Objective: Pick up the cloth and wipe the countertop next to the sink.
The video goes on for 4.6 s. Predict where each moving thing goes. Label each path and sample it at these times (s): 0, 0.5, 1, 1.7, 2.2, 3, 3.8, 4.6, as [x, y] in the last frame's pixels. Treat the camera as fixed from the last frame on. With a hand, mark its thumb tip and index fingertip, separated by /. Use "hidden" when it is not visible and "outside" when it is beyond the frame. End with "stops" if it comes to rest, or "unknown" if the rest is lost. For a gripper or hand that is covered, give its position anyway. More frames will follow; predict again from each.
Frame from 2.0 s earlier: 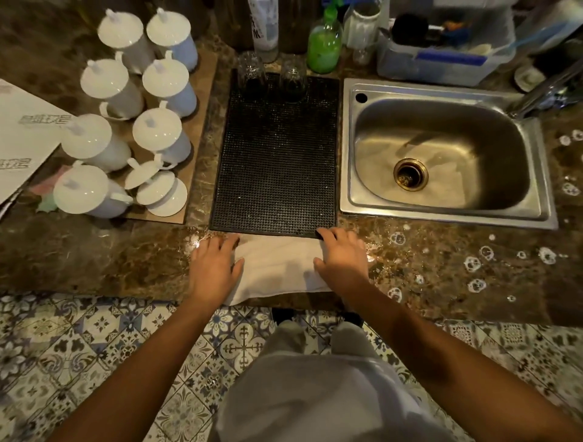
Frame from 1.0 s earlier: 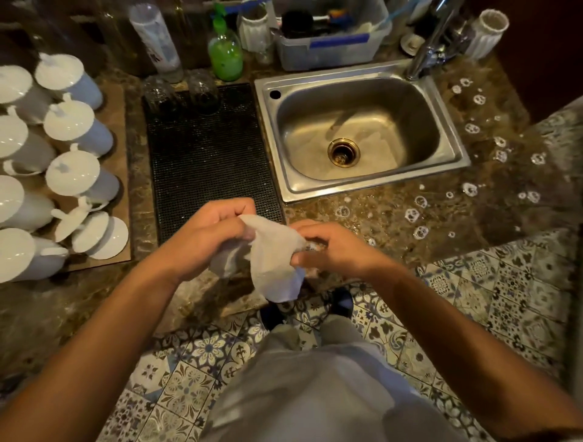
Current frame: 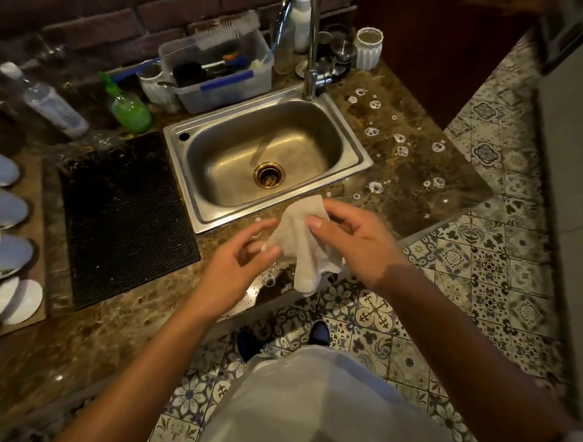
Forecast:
white cloth: [303, 242] [336, 237] [275, 259] [245, 266] [230, 260] [251, 230] [226, 252] [221, 285]
left hand: [282, 245]/[284, 223] [314, 234]/[302, 234] [263, 230]/[260, 234] [226, 235]/[226, 232] [210, 238]/[208, 233] [163, 304]/[135, 293] [178, 300]/[147, 291] [167, 301]/[144, 290]
right hand: [311, 222]/[296, 209] [359, 215]/[363, 223] [296, 225]/[272, 243] [250, 248]/[249, 247] [238, 247]/[231, 242] [231, 242]/[243, 228] [199, 263]/[204, 240] [199, 303]/[196, 282]

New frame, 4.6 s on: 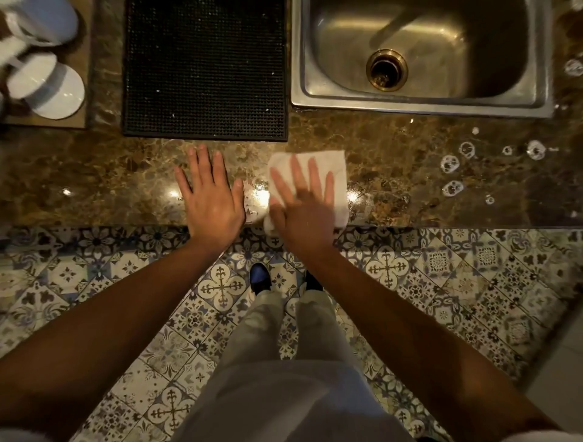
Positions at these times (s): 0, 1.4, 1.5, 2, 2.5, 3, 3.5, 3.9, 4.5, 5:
white cloth: [310, 189] [396, 193] [419, 176] [435, 200] [420, 200] [442, 169] [462, 164] [472, 188] [510, 188] [429, 165]
left hand: [238, 177]/[212, 152] [306, 176]/[298, 143] [313, 177]/[303, 144] [350, 185]/[342, 143] [348, 173]/[340, 143] [362, 152]/[354, 120] [359, 149]/[354, 120] stops
right hand: [274, 197]/[277, 171] [367, 193]/[364, 171] [390, 171]/[388, 147] [408, 199]/[408, 176] [393, 200]/[395, 176] [410, 161]/[422, 133] [439, 145]/[455, 122] [443, 177]/[446, 154] [489, 171]/[500, 152] [404, 154]/[404, 132]

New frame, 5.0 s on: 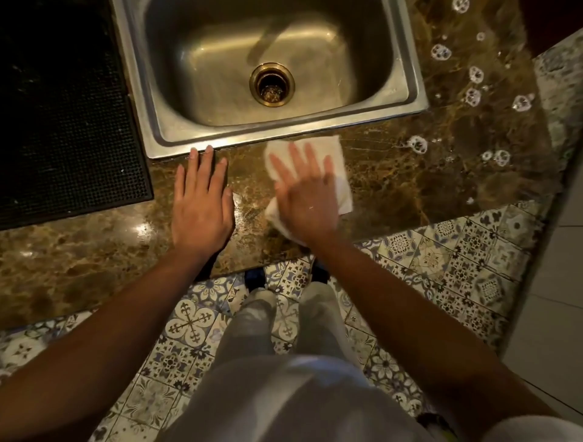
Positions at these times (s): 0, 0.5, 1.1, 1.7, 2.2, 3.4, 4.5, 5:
white cloth: [309, 184] [391, 163] [451, 147] [473, 154] [431, 190] [450, 129] [449, 171] [488, 94]
left hand: [226, 187]/[217, 156] [238, 183]/[221, 157] [248, 174]/[224, 148] [318, 185]/[300, 151] [345, 176]/[332, 143] [378, 155]/[373, 128] [379, 156]/[373, 127] [397, 140]/[387, 109]
right hand: [278, 180]/[276, 155] [361, 158]/[371, 126] [427, 131]/[440, 106] [449, 142]/[461, 121] [401, 191]/[405, 162] [427, 123]/[448, 100] [425, 179]/[431, 150] [463, 92]/[475, 69]

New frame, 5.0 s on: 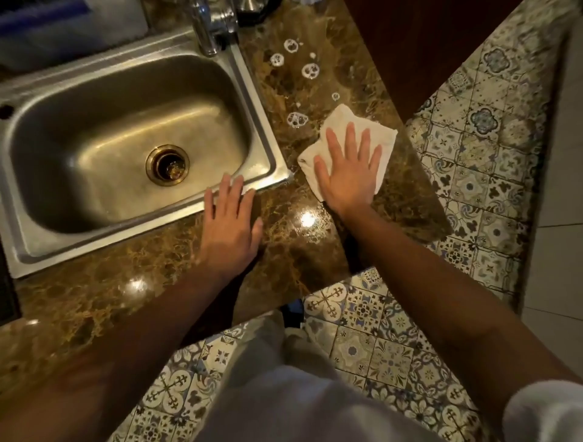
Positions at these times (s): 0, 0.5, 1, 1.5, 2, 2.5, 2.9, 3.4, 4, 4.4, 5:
white cloth: [349, 153] [348, 150] [343, 72] [288, 50] [318, 131] [363, 142] [354, 145] [325, 112] [296, 86] [299, 91] [302, 96]
left hand: [258, 218]/[245, 188] [281, 187]/[267, 157] [273, 169]/[253, 149] [274, 168]/[256, 147] [275, 170]/[258, 148] [273, 169]/[257, 148] [273, 168]/[256, 150] [273, 170]/[253, 148] [273, 170]/[254, 149] stops
right hand: [320, 156]/[333, 131] [322, 157]/[339, 134] [326, 76]/[339, 50] [282, 65]/[263, 54] [322, 152]/[301, 149] [353, 152]/[346, 141] [350, 103]/[352, 113] [330, 64]/[327, 83] [327, 74]/[313, 72] [297, 120]/[300, 104] [287, 91]/[283, 73]

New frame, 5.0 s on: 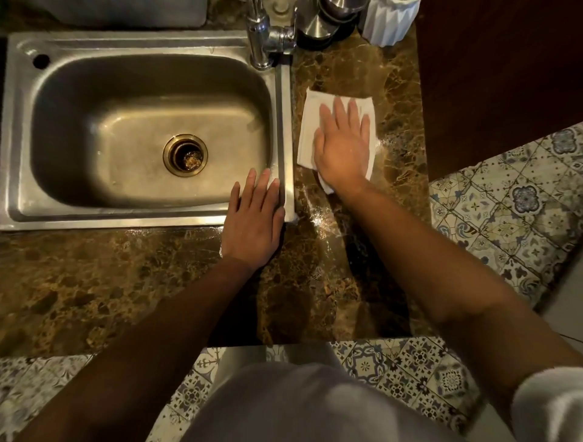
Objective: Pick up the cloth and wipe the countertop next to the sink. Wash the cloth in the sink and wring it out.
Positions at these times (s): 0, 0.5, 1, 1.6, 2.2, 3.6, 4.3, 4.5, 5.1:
white cloth: [337, 137] [341, 254] [392, 174] [412, 244] [422, 237] [108, 167] [109, 98] [119, 92] [154, 64]
left hand: [278, 205]/[272, 177] [281, 204]/[274, 175] [283, 208]/[279, 181] [281, 212]/[283, 187] [338, 236]/[337, 217] [45, 139]/[62, 125] [117, 88]/[117, 77] [97, 53]/[124, 61] [130, 24]/[146, 34]
right hand: [322, 128]/[327, 106] [320, 261]/[322, 229] [372, 167]/[389, 143] [401, 244]/[415, 219] [445, 209]/[436, 202] [105, 145]/[96, 131] [194, 29]/[188, 24] [242, 4]/[234, 20] outside/[298, 32]

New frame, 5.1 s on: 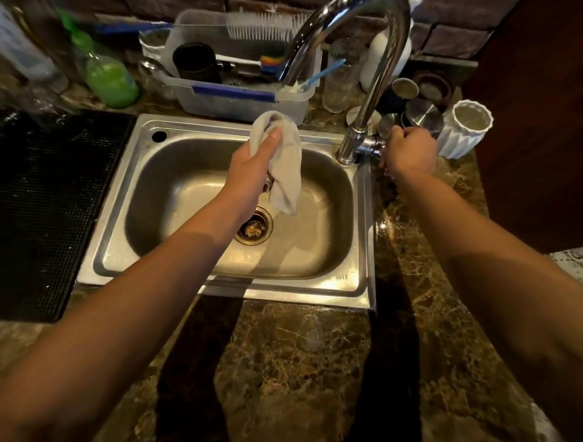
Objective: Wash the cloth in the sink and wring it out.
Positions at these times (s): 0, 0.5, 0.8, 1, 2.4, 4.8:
white cloth: [279, 159] [272, 168] [254, 181] [260, 193] [245, 240] [237, 227]
left hand: [276, 132]/[275, 137] [261, 140]/[274, 151] [226, 168]/[237, 180] [234, 166]/[253, 178] unknown
right hand: [397, 126]/[388, 146] [311, 151]/[305, 157] [272, 184]/[269, 181] [257, 170]/[250, 180] [240, 175]/[240, 187] [239, 178]/[231, 196]

